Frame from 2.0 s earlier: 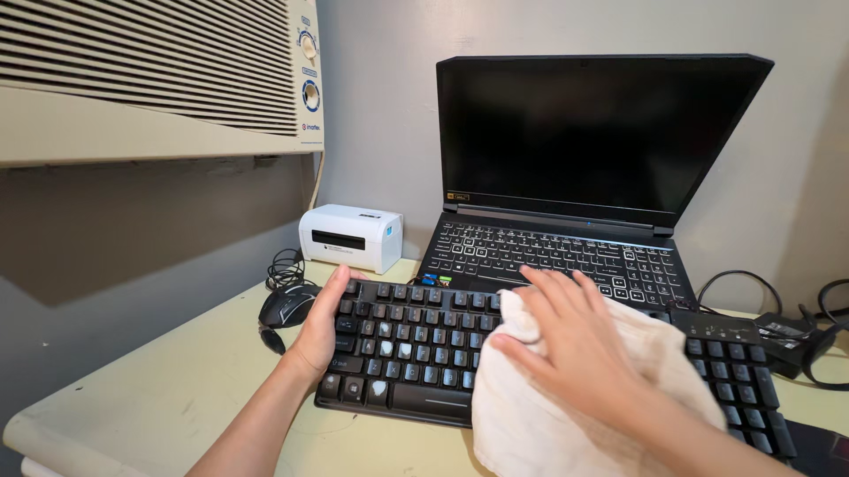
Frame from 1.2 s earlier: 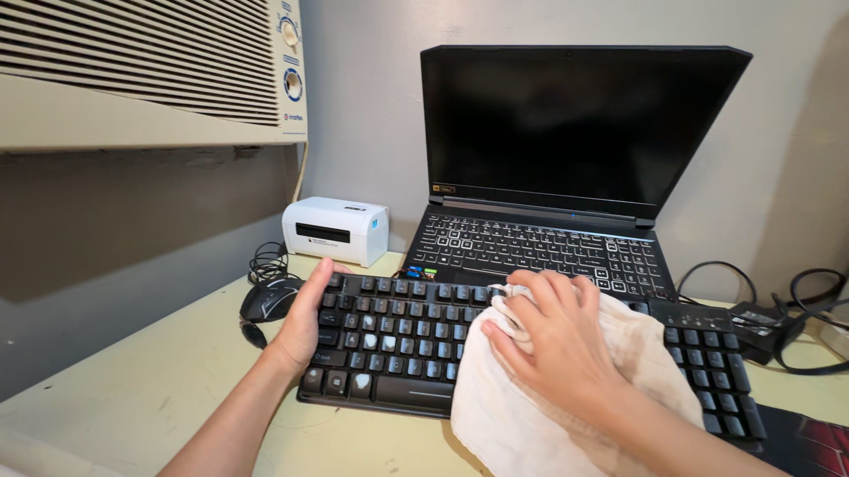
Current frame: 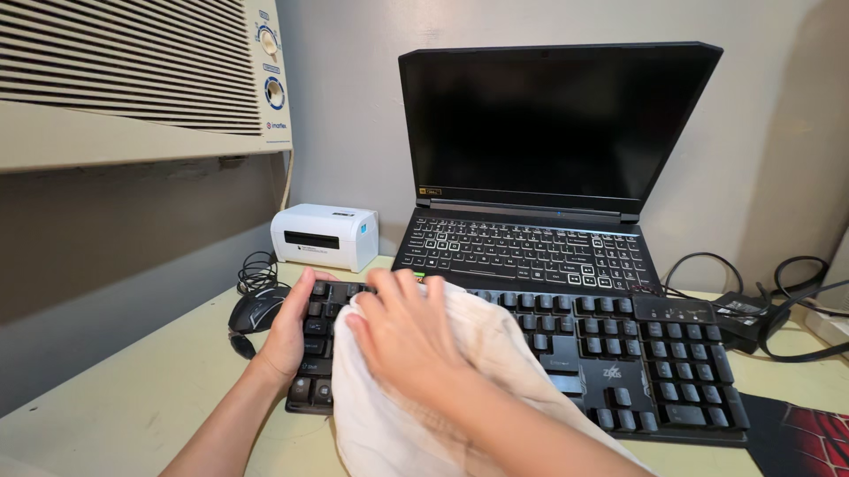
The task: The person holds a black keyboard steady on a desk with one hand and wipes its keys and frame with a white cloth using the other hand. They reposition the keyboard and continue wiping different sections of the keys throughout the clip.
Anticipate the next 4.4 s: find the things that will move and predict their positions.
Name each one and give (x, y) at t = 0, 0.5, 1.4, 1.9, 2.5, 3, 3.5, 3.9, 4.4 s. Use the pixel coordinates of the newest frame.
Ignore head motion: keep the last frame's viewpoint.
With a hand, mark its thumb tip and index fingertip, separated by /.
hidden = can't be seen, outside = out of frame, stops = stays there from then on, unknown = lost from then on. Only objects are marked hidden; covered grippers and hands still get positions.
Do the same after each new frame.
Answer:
white cleaning cloth: (438, 382) (532, 380) (667, 377) (668, 384) (656, 374) (628, 345) (635, 363) (633, 364) (632, 370)
right hand: (351, 322)/(364, 306) (532, 318)/(531, 291) (583, 358)/(578, 287) (578, 356)/(576, 276) (552, 372)/(521, 341) (525, 298)/(507, 281) (532, 349)/(515, 318) (533, 326)/(521, 300) (561, 346)/(511, 323)

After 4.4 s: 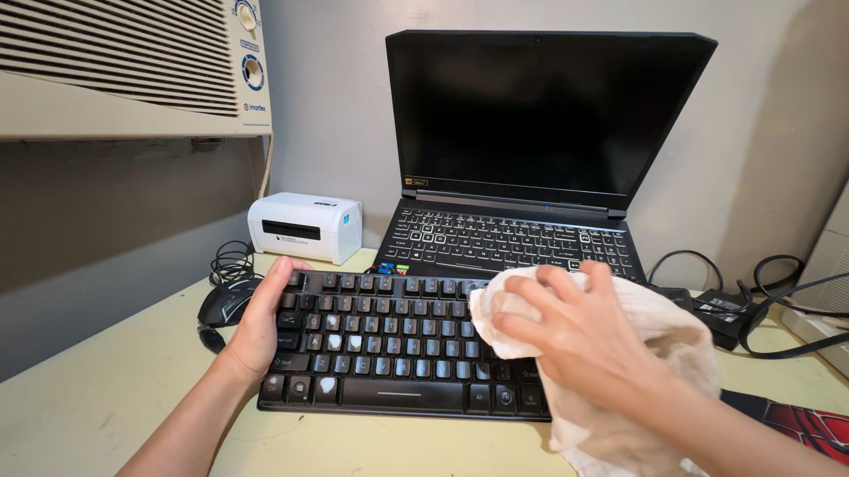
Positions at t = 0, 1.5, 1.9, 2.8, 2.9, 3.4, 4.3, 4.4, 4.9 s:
white cleaning cloth: (617, 368) (599, 382) (600, 377) (582, 385) (576, 385) (540, 379) (510, 371) (509, 371) (500, 369)
left hand: (282, 260)/(316, 279) (284, 254)/(315, 277) (284, 255)/(317, 276) (285, 256)/(313, 273) (287, 255)/(313, 275) (281, 257)/(313, 250) (284, 258)/(319, 251) (284, 258)/(318, 252) (286, 255)/(313, 271)
right hand: (546, 344)/(496, 321) (501, 360)/(464, 357) (507, 353)/(463, 349) (482, 404)/(438, 376) (461, 393)/(432, 365) (427, 393)/(389, 369) (397, 358)/(388, 354) (395, 361)/(386, 361) (384, 379)/(380, 361)

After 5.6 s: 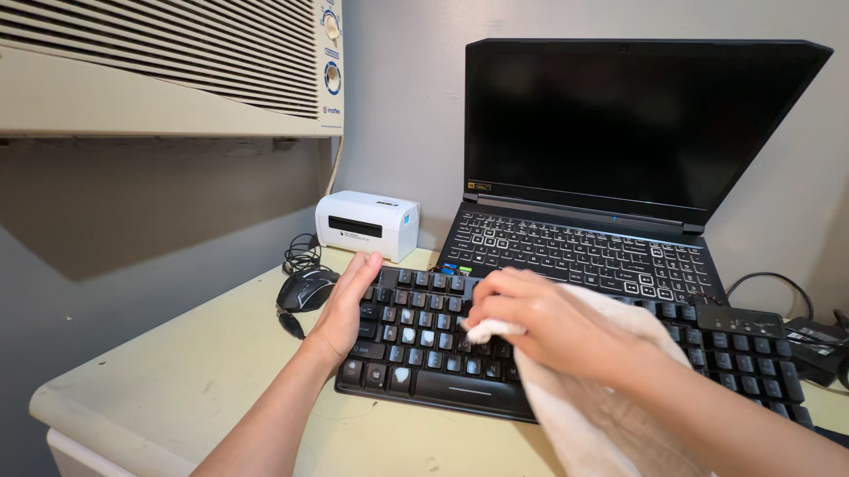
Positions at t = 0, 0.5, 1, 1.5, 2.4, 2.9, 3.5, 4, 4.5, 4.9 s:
white cleaning cloth: (594, 380) (600, 384) (603, 387) (593, 387) (599, 388) (597, 387) (605, 388) (612, 390) (627, 398) (634, 399)
right hand: (485, 337)/(469, 331) (499, 364)/(467, 353) (493, 368)/(468, 356) (470, 348)/(465, 351) (494, 348)/(460, 327) (502, 345)/(463, 328) (508, 359)/(485, 354) (497, 365)/(486, 353) (518, 377)/(501, 358) (521, 381)/(506, 367)

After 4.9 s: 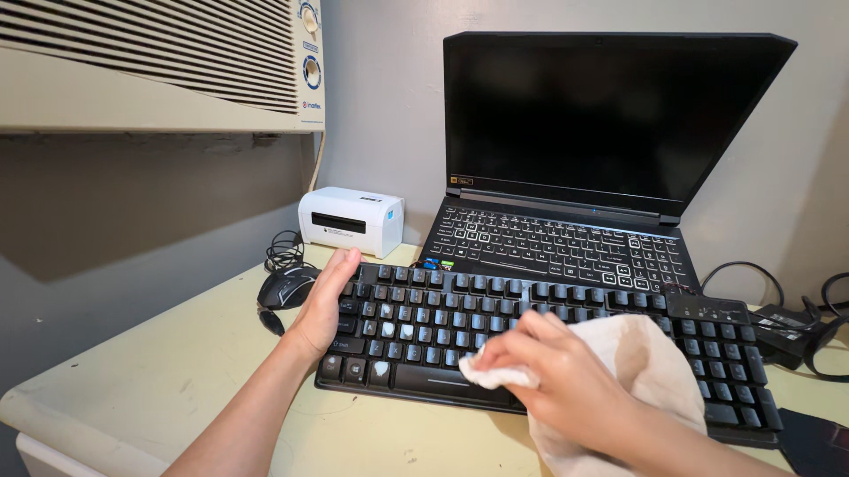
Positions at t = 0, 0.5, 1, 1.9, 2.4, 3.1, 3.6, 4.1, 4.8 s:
right hand: (500, 373)/(485, 359) (499, 377)/(485, 361) (488, 376)/(476, 357) (494, 350)/(481, 326) (524, 356)/(487, 354) (506, 383)/(497, 373) (511, 397)/(476, 374) (504, 405)/(476, 381) (506, 360)/(477, 352)

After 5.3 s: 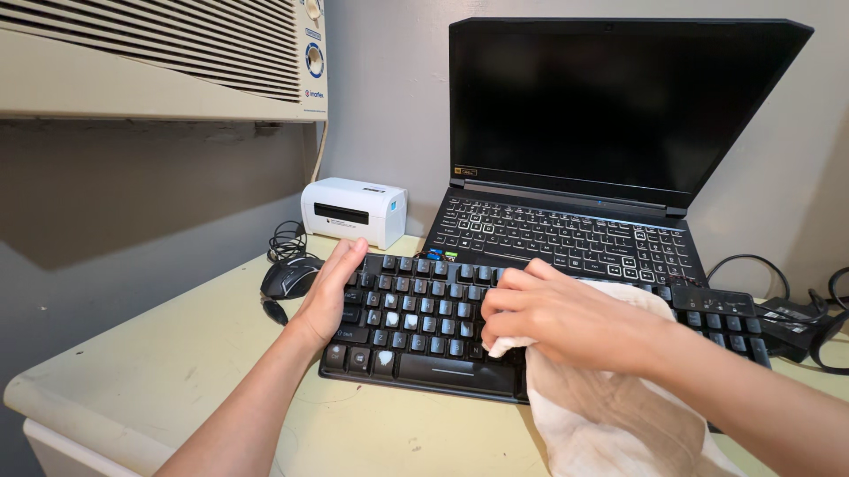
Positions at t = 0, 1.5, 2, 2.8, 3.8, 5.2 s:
white cleaning cloth: (610, 378) (575, 365) (575, 367) (553, 367) (628, 381) (712, 383)
left hand: (360, 240)/(381, 241) (356, 239)/(380, 247) (363, 239)/(375, 260) (358, 241)/(375, 257) (351, 246)/(373, 258) (346, 244)/(366, 261)
right hand: (517, 343)/(495, 354) (469, 317)/(456, 304) (456, 359)/(423, 346) (401, 360)/(376, 342) (555, 387)/(527, 360) (659, 402)/(629, 390)

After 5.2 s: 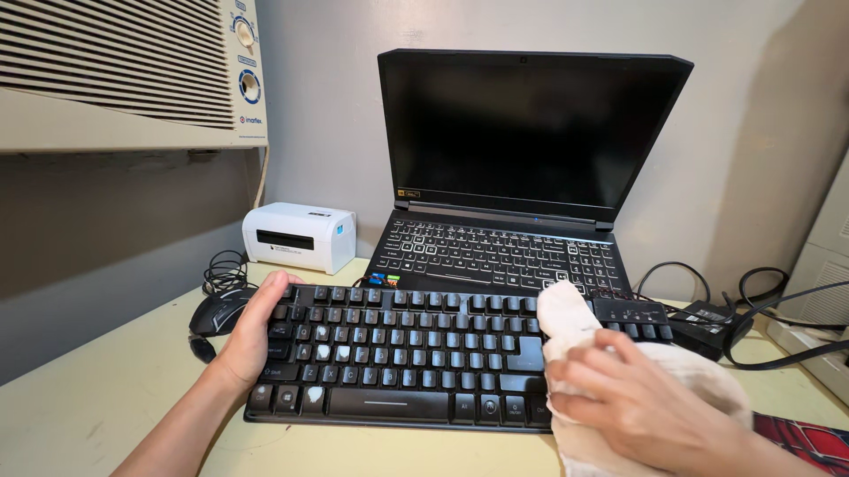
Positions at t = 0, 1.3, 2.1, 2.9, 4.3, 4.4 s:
white cleaning cloth: (633, 391) (617, 382) (619, 390) (629, 388) (610, 397) (611, 397)
right hand: (588, 413)/(561, 403) (528, 340)/(508, 321) (534, 337)/(502, 328) (531, 352)/(510, 331) (506, 349)/(483, 351) (513, 343)/(485, 346)

